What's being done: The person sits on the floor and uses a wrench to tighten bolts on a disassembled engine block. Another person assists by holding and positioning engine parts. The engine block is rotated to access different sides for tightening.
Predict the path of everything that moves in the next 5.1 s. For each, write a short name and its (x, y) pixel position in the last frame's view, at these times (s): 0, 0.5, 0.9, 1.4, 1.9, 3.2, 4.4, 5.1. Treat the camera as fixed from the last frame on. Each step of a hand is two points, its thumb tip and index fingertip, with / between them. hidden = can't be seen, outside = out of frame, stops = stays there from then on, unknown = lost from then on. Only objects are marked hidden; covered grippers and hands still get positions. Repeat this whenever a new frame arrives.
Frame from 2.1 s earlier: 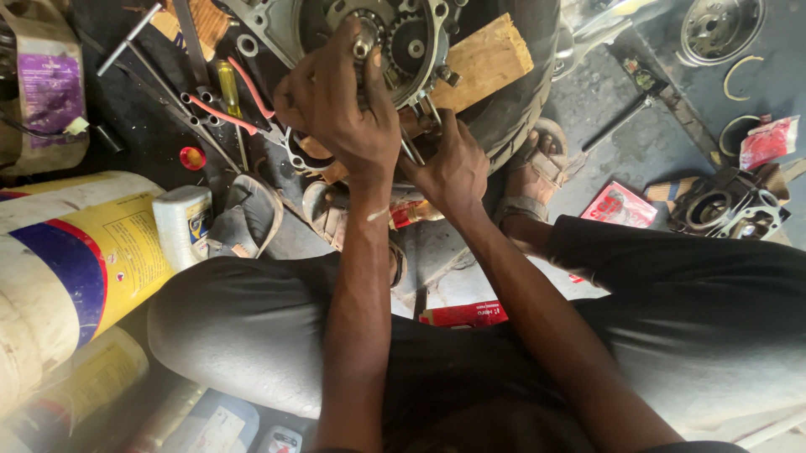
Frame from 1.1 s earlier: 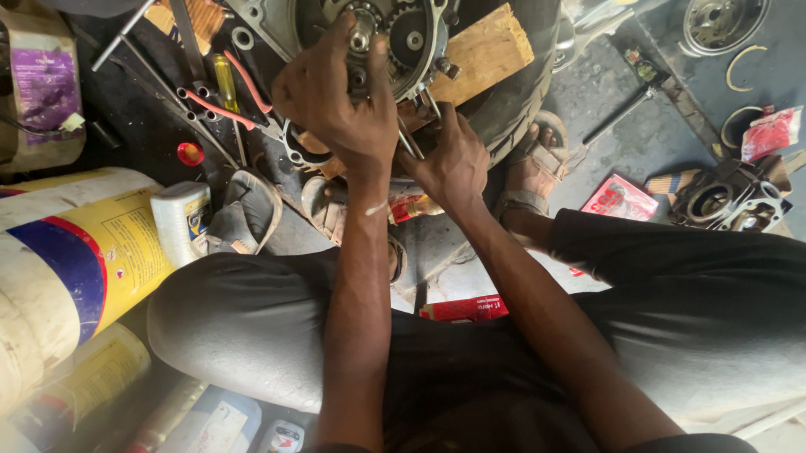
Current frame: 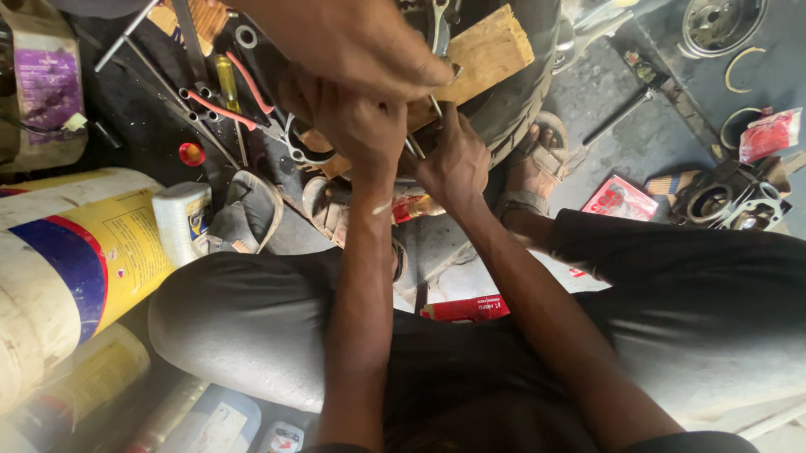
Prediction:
motorcycle engine block: (365, 31) (362, 26) (360, 13) (364, 18) (363, 23) outside outside outside
left hand: (395, 58)/(368, 53) (353, 81)/(266, 53) (348, 97)/(318, 103) (313, 86)/(310, 96) (309, 84)/(311, 96) (308, 73)/(308, 97) (310, 76)/(312, 94) (302, 66)/(309, 91)

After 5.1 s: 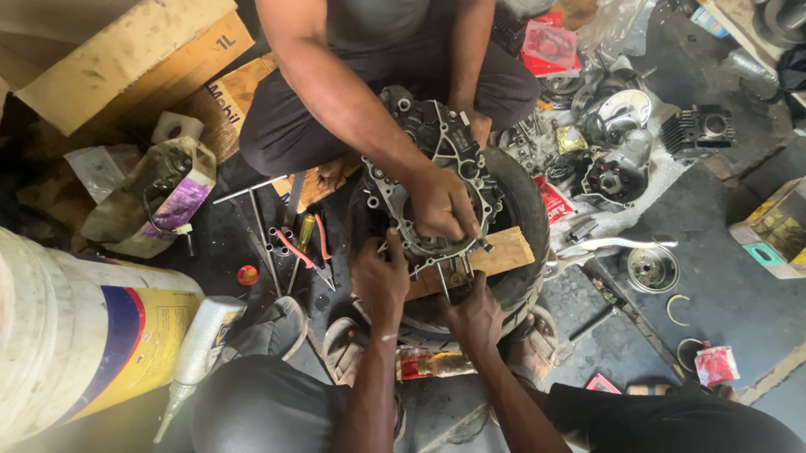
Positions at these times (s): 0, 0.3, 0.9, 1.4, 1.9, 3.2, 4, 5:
motorcycle engine block: (426, 174) (425, 175) (437, 172) (439, 174) (430, 179) (436, 202) (435, 212) (436, 217)

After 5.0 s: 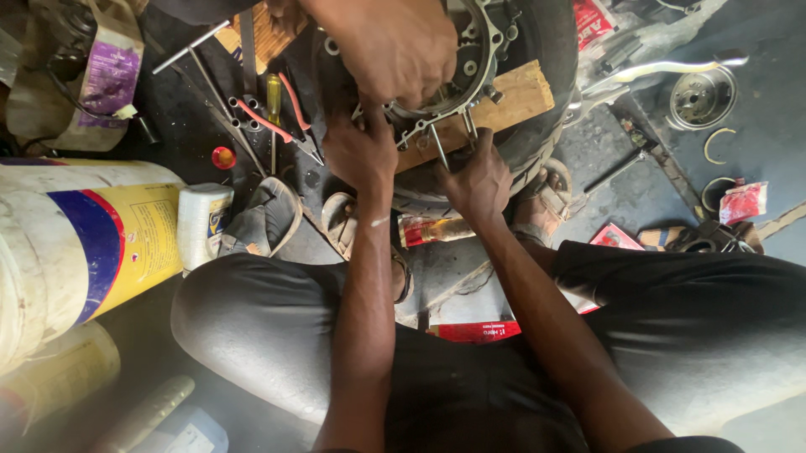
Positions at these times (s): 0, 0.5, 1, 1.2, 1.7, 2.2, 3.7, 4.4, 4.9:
motorcycle engine block: (422, 50) (424, 55) (430, 51) (431, 52) (431, 58) (431, 61) (429, 69) (430, 57) (431, 61)
left hand: (370, 88)/(360, 97) (369, 85)/(362, 97) (374, 91)/(358, 94) (371, 88)/(359, 95) (372, 91)/(362, 96) (374, 91)/(361, 99) (354, 95)/(366, 112) (356, 92)/(366, 113) (354, 93)/(364, 103)

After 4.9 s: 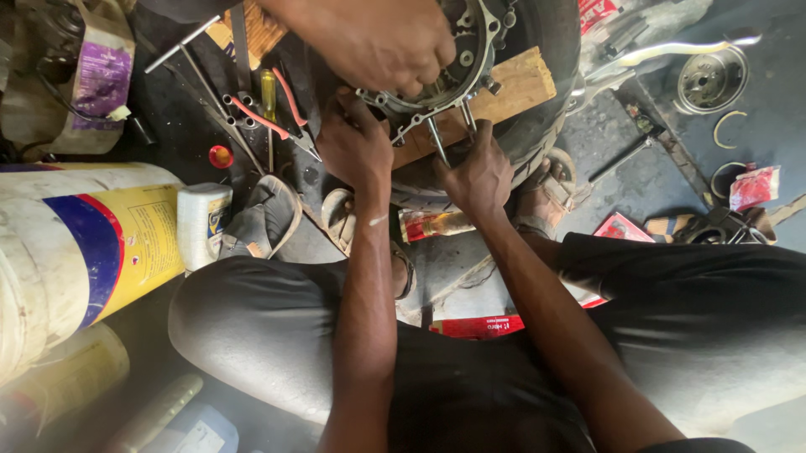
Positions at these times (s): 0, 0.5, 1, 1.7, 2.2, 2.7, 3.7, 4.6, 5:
left hand: (345, 85)/(356, 96) (346, 87)/(361, 103) stops
right hand: (439, 158)/(475, 131) (439, 157)/(474, 133) (440, 157)/(472, 130) (440, 153)/(473, 128) (440, 155)/(472, 128) (438, 155)/(468, 141) (435, 151)/(468, 134) (443, 158)/(483, 108) (439, 140)/(471, 103)

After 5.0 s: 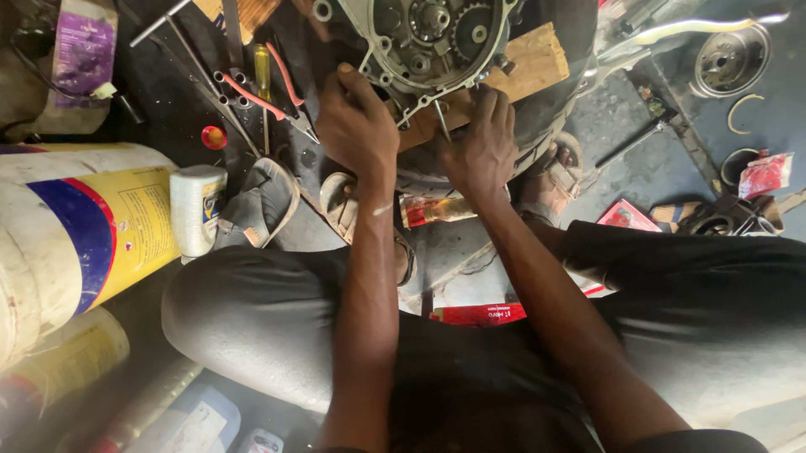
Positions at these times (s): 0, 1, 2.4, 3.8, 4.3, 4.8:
motorcycle engine block: (428, 35) (461, 27) (460, 8) outside outside outside
left hand: (346, 65)/(361, 87) (517, 32)/outside (493, 138)/(497, 151) (495, 135)/(498, 147) (499, 135)/(506, 135) (500, 132)/(510, 130)
right hand: (441, 126)/(476, 88) (483, 100)/(506, 92) (504, 103)/(505, 100) (504, 107)/(508, 99) (500, 105)/(514, 100) (500, 97)/(515, 104)

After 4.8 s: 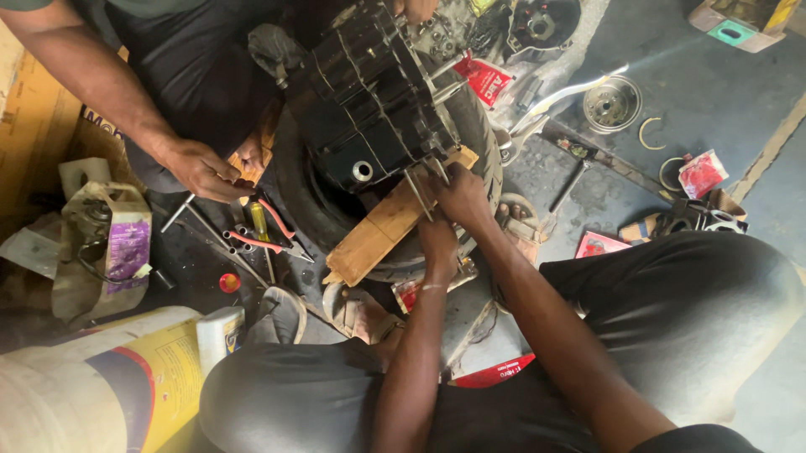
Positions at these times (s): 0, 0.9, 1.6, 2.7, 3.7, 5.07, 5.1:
motorcycle engine block: (374, 101) (367, 99) (362, 101) (350, 97) stops
left hand: (442, 202)/(451, 198) (438, 200)/(447, 205) (436, 200)/(448, 207) (414, 195)/(420, 197) (419, 197)/(426, 199) (417, 195)/(421, 191) (416, 195)/(422, 191)
right hand: (432, 176)/(448, 178) (430, 175)/(446, 175) (427, 176)/(439, 174) (407, 169)/(420, 178) stops

